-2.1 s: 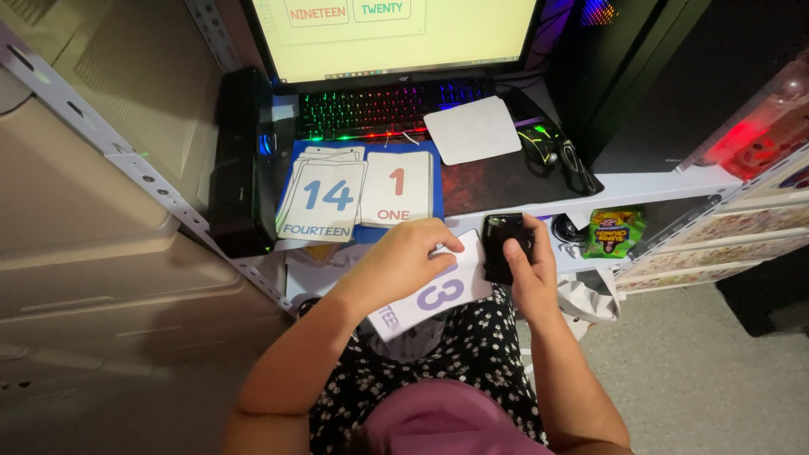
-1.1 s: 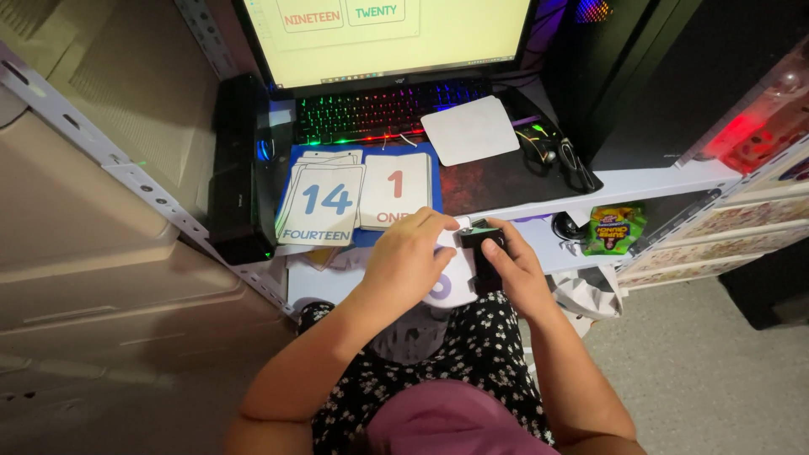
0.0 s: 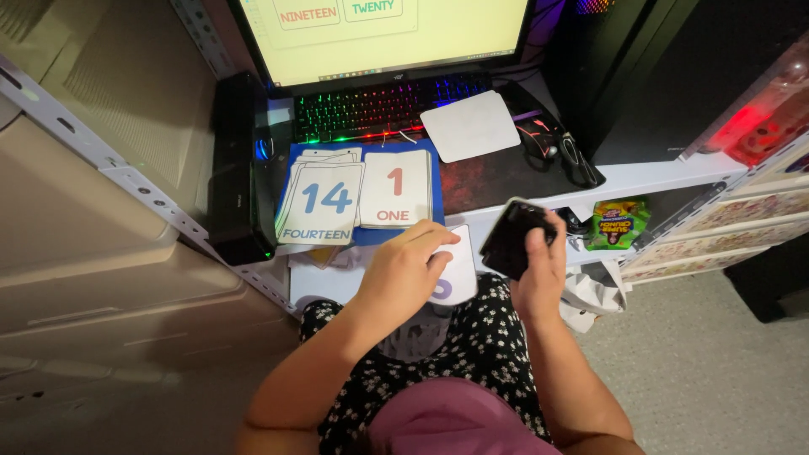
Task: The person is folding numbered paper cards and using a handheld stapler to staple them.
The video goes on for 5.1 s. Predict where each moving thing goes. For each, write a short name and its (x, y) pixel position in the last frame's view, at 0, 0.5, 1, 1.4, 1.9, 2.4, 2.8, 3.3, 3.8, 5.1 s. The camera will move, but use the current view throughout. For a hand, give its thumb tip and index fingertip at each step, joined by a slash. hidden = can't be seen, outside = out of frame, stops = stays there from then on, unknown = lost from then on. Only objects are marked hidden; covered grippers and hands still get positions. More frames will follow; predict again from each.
white flashcard with purple 13 THIRTEEN: (436, 268) (446, 266) (434, 265) (437, 260) (440, 227) (478, 221) (518, 215) (506, 205) (505, 204) (357, 384)
black handheld stapler-like punch: (514, 239) (508, 247) (484, 255) (477, 255) (524, 226) (590, 204) (628, 198) (622, 193) (618, 190) (459, 361)
left hand: (447, 257)/(454, 245) (456, 260)/(463, 249) (445, 255)/(457, 233) (453, 256)/(455, 225) (507, 244)/(502, 250) (548, 265)/(561, 235) (580, 266)/(610, 223) (565, 246)/(593, 213) (560, 246)/(591, 213) (455, 345)/(459, 326)
right hand: (535, 235)/(537, 216) (526, 242)/(526, 218) (483, 251)/(483, 219) (485, 236)/(473, 214) (539, 206)/(516, 166) (612, 201)/(595, 129) (650, 194)/(647, 103) (645, 185)/(630, 106) (645, 182)/(629, 103) (470, 360)/(461, 357)

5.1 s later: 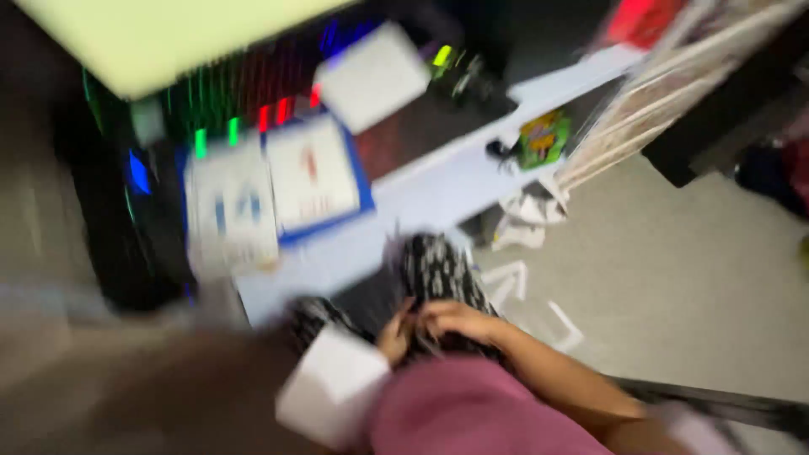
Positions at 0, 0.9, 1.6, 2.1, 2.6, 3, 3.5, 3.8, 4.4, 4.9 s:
white flashcard with purple 13 THIRTEEN: (331, 385) (309, 363) (359, 267) (340, 234) (342, 239) (330, 229) (346, 227) (355, 230) (376, 250) (366, 266)
black handheld stapler-like punch: (421, 334) (387, 347) (412, 314) (388, 309) (455, 189) (425, 127) (433, 133) (470, 115) (438, 169) (428, 190)
left hand: (416, 315)/(415, 296) (374, 250)/(393, 227) (333, 246)/(330, 242) (315, 224)/(317, 218) (313, 230)/(304, 209) (306, 235)/(258, 203) (323, 223)/(318, 202) (336, 226)/(338, 195) (368, 227)/(383, 204) (365, 233)/(374, 194)
right hand: (431, 329)/(421, 328) (352, 350)/(327, 337) (407, 268)/(381, 303) (393, 325)/(387, 318) (452, 206)/(463, 189) (417, 149)/(433, 135) (432, 135)/(446, 124) (475, 119)/(480, 104) (459, 167)/(460, 122) (435, 170)/(414, 148)

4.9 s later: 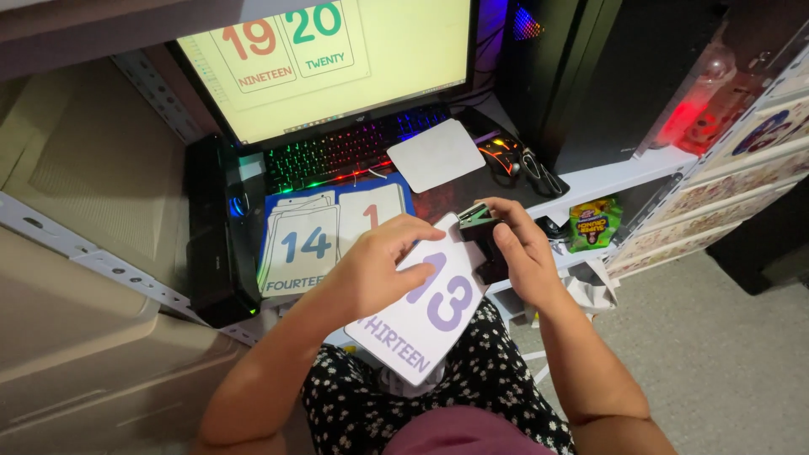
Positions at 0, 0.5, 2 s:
white flashcard with purple 13 THIRTEEN: (423, 300) (426, 288) (557, 187)
black handheld stapler-like punch: (487, 240) (481, 243) (692, 162)
left hand: (426, 270)/(439, 237) (426, 265)/(443, 249) (628, 223)/(672, 190)
right hand: (496, 223)/(477, 203) (487, 210)/(462, 203) (734, 134)/(696, 104)

